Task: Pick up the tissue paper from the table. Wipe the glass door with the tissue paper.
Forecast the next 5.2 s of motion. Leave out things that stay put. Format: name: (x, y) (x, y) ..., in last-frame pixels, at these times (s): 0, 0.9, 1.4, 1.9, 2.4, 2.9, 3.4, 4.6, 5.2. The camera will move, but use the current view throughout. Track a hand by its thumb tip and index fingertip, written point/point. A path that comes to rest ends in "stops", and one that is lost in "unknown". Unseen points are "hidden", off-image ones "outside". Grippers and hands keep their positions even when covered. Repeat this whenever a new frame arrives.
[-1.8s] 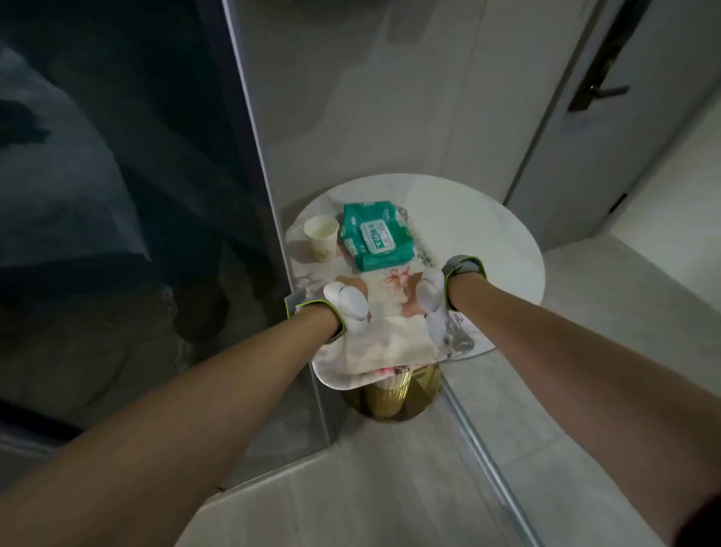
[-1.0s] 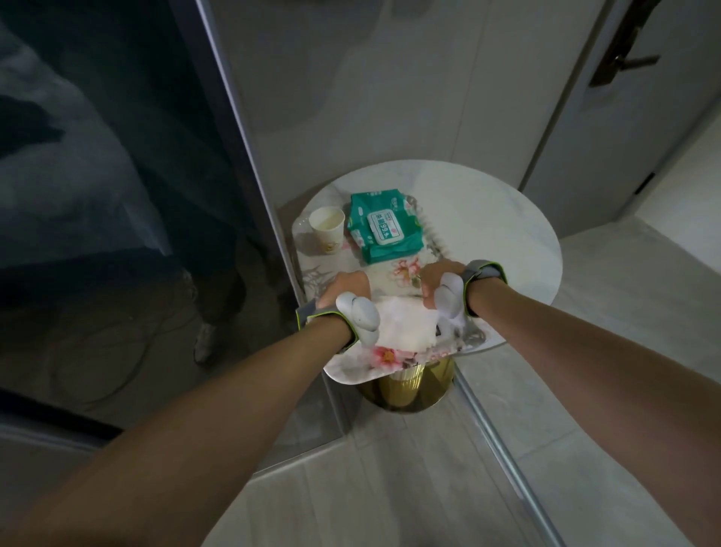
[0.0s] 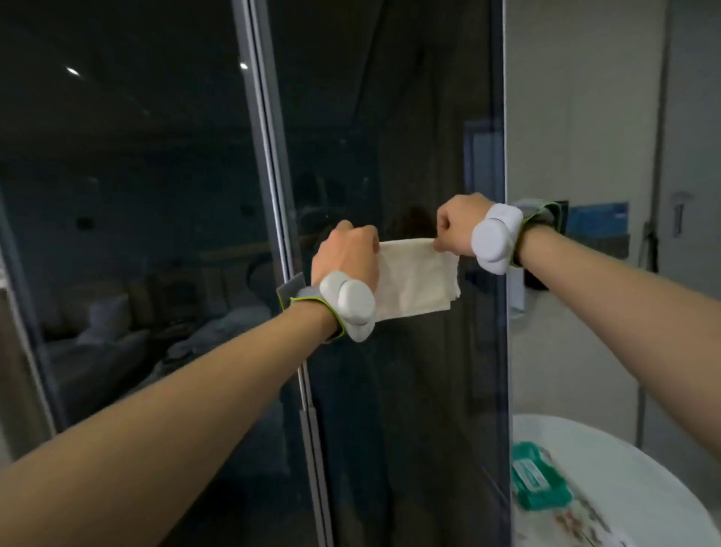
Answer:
white folded tissue paper: (409, 279) (321, 133) (322, 127) (332, 162) (344, 204) (361, 154) (376, 124) (413, 203) (438, 130)
left hand: (366, 245)/(373, 244) (304, 141)/(286, 96) (320, 130)/(302, 83) (333, 173)/(314, 130) (344, 216)/(326, 175) (360, 160)/(345, 116) (375, 134)/(369, 86) (414, 210)/(404, 166) (437, 136)/(430, 91)
right hand: (436, 243)/(445, 245) (340, 118)/(345, 99) (324, 125)/(326, 76) (334, 163)/(337, 114) (346, 205)/(351, 160) (361, 149)/(369, 101) (375, 122)/(382, 75) (412, 200)/(418, 157) (436, 124)/(446, 78)

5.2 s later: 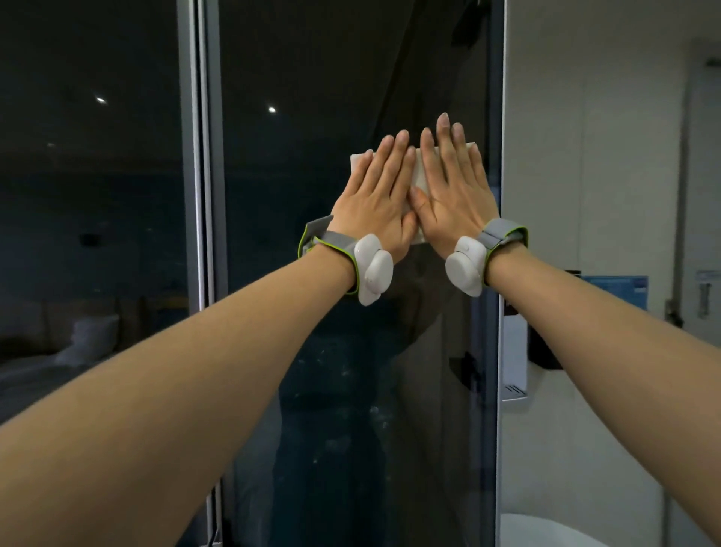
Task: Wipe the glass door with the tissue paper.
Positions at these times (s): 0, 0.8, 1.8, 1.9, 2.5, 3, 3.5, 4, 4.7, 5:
white folded tissue paper: (416, 189) (438, 226) (383, 286) (362, 287) (288, 288) (282, 309) (287, 382) (291, 410) (343, 320) (351, 342)
left hand: (413, 197)/(407, 143) (434, 235)/(431, 182) (371, 303)/(366, 248) (347, 304)/(342, 247) (278, 301)/(279, 240) (273, 323)/(273, 264) (280, 400)/(273, 345) (282, 424)/(277, 370) (337, 331)/(334, 277) (346, 355)/(344, 300)
right hand: (413, 182)/(430, 129) (433, 221)/(455, 170) (373, 281)/(407, 234) (352, 282)/(385, 233) (276, 281)/(298, 222) (273, 301)/(297, 247) (278, 379)/(297, 326) (282, 404)/(305, 347) (344, 311)/(355, 260) (348, 334)/(364, 288)

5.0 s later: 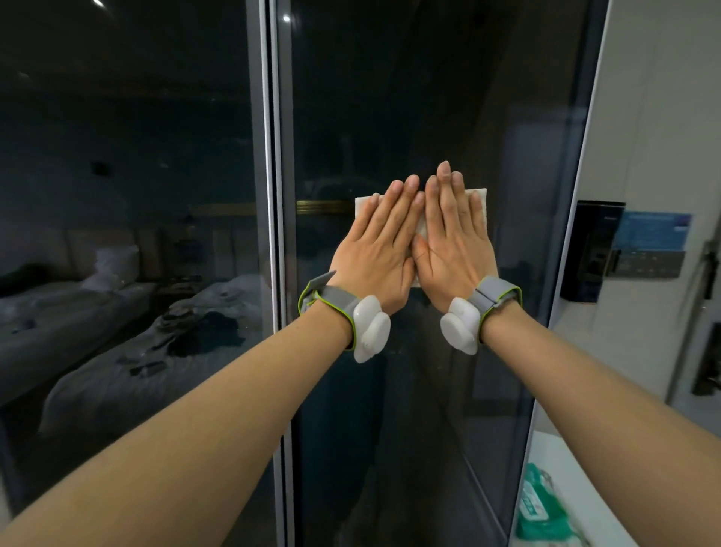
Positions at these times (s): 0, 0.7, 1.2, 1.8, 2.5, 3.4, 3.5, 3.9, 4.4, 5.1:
white folded tissue paper: (420, 232) (438, 309) (442, 304) (494, 210) (510, 231) (472, 337) (447, 337) (339, 339) (344, 370) (381, 393)
left hand: (416, 244)/(417, 187) (434, 321)/(433, 269) (439, 316)/(437, 265) (490, 223)/(488, 164) (506, 244)/(511, 188) (464, 347)/(466, 301) (439, 349)/(440, 303) (329, 349)/(319, 302) (333, 383)/(316, 338) (376, 409)/(360, 366)
right hand: (416, 226)/(438, 175) (433, 304)/(450, 258) (436, 298)/(458, 249) (490, 207)/(513, 150) (508, 227)/(541, 179) (470, 324)/(503, 287) (446, 326)/(478, 288) (338, 332)/(362, 288) (342, 363)/(362, 318) (383, 384)/(399, 340)

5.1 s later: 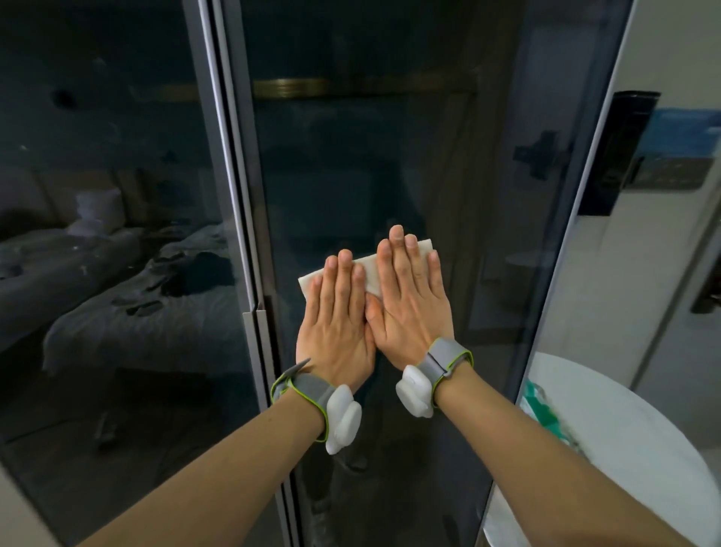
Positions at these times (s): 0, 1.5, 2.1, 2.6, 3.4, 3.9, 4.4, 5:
white folded tissue paper: (371, 293) (492, 279) (422, 302) (331, 321) (334, 241) (320, 212) outside outside
left hand: (365, 311)/(343, 260) (486, 294)/(485, 245) (413, 322)/(415, 272) (316, 338)/(305, 284) (243, 200)/(258, 213) (210, 166)/(230, 173) outside outside
right hand: (373, 286)/(391, 233) (488, 265)/(528, 230) (422, 293)/(462, 256) (327, 317)/(361, 267) (406, 197)/(412, 195) (395, 159)/(404, 169) outside outside

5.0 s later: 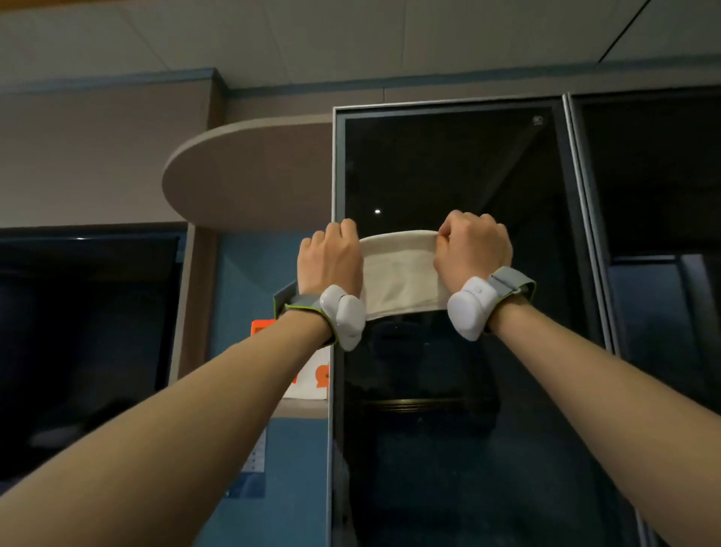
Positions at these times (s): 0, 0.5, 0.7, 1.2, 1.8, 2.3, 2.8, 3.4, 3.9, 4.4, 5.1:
white folded tissue paper: (399, 274) (406, 271) (406, 266) (403, 275) (410, 357) (405, 306) (423, 254) (484, 271) (510, 346) (516, 373) (526, 246)
left hand: (342, 243)/(345, 240) (393, 261)/(375, 247) (403, 256)/(390, 218) (401, 270)/(388, 229) (410, 354)/(392, 310) (403, 299)/(389, 254) (421, 248)/(422, 208) (482, 269)/(481, 228) (506, 349)/(499, 303) (514, 372)/(503, 324) (525, 244)/(519, 204)
right hand: (445, 231)/(445, 234) (415, 252)/(429, 245) (410, 256)/(423, 240) (405, 265)/(415, 223) (414, 349)/(425, 304) (409, 295)/(420, 253) (423, 241)/(435, 199) (485, 260)/(500, 217) (509, 337)/(524, 291) (517, 364)/(532, 316) (524, 236)/(540, 193)

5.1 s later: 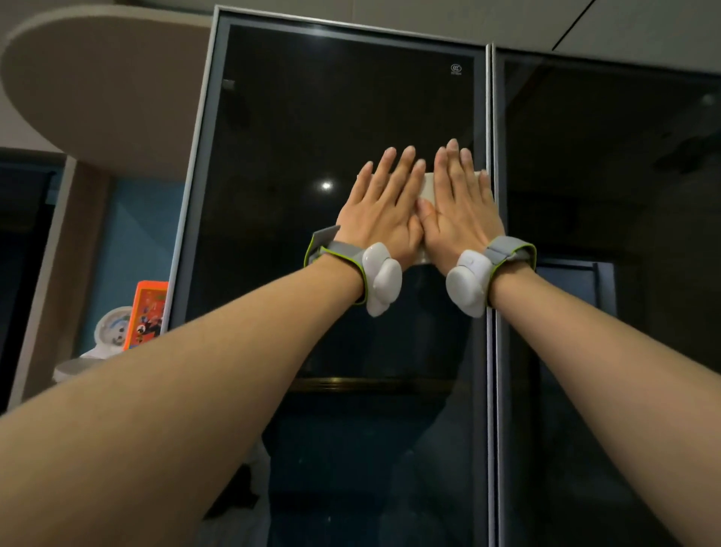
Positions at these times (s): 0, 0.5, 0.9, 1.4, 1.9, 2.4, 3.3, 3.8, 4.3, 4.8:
white folded tissue paper: (422, 209) (427, 230) (423, 284) (422, 352) (369, 365) (232, 381) (234, 344) (228, 438) (227, 488) (229, 483)
left hand: (418, 203)/(418, 156) (422, 227)/(426, 180) (420, 287)/(420, 236) (419, 357)/(418, 301) (358, 371)/(358, 315) (219, 390)/(212, 327) (221, 354)/(215, 296) (215, 449)/(207, 387) (215, 503)/(214, 437) (219, 493)/(231, 427)
right hand: (422, 197)/(444, 149) (425, 219)/(454, 171) (422, 276)/(450, 225) (423, 343)/(455, 292) (373, 355)/(406, 307) (243, 368)/(278, 314) (242, 334)/(270, 283) (235, 433)/(263, 374) (233, 481)/(260, 419) (231, 473)/(258, 411)

